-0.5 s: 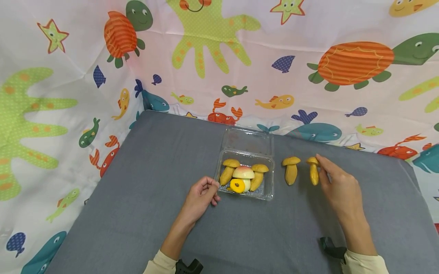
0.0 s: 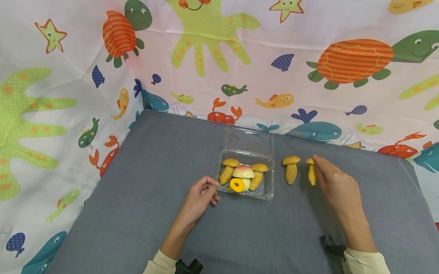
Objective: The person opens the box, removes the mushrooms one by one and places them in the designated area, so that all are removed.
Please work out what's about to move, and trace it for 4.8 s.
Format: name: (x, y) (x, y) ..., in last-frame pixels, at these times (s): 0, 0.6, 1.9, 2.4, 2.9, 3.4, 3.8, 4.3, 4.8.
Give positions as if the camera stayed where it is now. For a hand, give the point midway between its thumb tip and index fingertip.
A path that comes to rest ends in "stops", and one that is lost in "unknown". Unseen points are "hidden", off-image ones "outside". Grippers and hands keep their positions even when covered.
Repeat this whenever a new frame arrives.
right hand: (317, 163) (313, 164) (309, 165) (309, 167) (309, 168) (309, 166) (312, 163) (301, 159) (281, 165)

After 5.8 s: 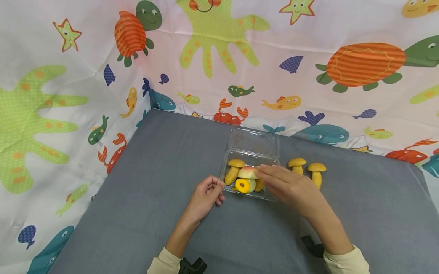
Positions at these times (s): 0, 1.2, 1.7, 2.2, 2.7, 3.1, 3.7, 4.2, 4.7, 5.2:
right hand: (261, 180) (250, 191) (250, 191) (248, 189) (245, 188) (247, 188) (245, 189) (245, 189) (248, 189) (251, 184)

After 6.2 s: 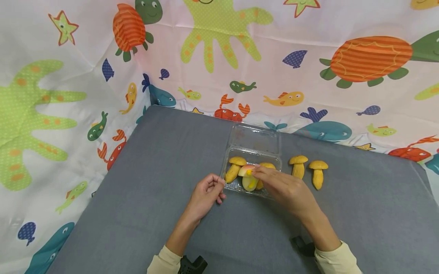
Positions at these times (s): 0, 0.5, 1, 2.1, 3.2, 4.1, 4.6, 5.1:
bright yellow chanterelle toy mushroom: (252, 180) (257, 181) (261, 183) (269, 182) (276, 178) (289, 172) (295, 173) (304, 172)
right hand: (258, 179) (264, 176) (270, 176) (270, 175) (278, 169) (292, 165) (298, 167) (306, 163)

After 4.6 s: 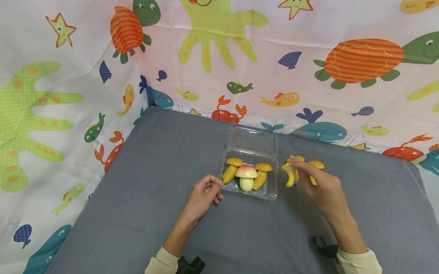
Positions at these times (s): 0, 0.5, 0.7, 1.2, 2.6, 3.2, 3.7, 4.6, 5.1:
bright yellow chanterelle toy mushroom: (291, 174) (299, 174) (302, 173) (311, 172) (329, 175) (332, 174) (334, 174) stops
right hand: (293, 168) (302, 165) (305, 165) (315, 163) (336, 165) (339, 166) stops

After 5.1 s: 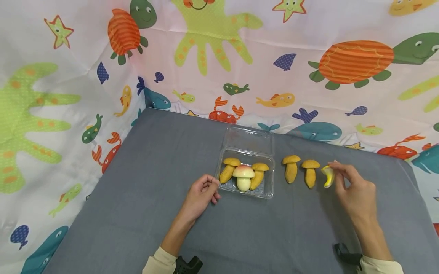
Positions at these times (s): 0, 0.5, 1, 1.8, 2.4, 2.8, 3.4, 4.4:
bright yellow chanterelle toy mushroom: (329, 176) (326, 175) (325, 174) (323, 176) (338, 183) stops
right hand: (334, 167) (333, 167) (332, 167) (328, 168) (330, 162) (320, 156) (281, 160) (246, 173)

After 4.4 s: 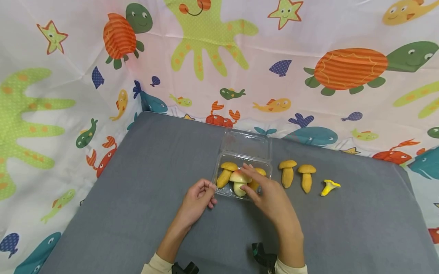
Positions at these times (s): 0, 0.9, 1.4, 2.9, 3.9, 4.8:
cream toy mushroom with reddish cap: (240, 182) (238, 182) (238, 182) (258, 176) (292, 180) (283, 189)
right hand: (242, 178) (239, 178) (240, 175) (268, 170) (301, 173) (289, 182)

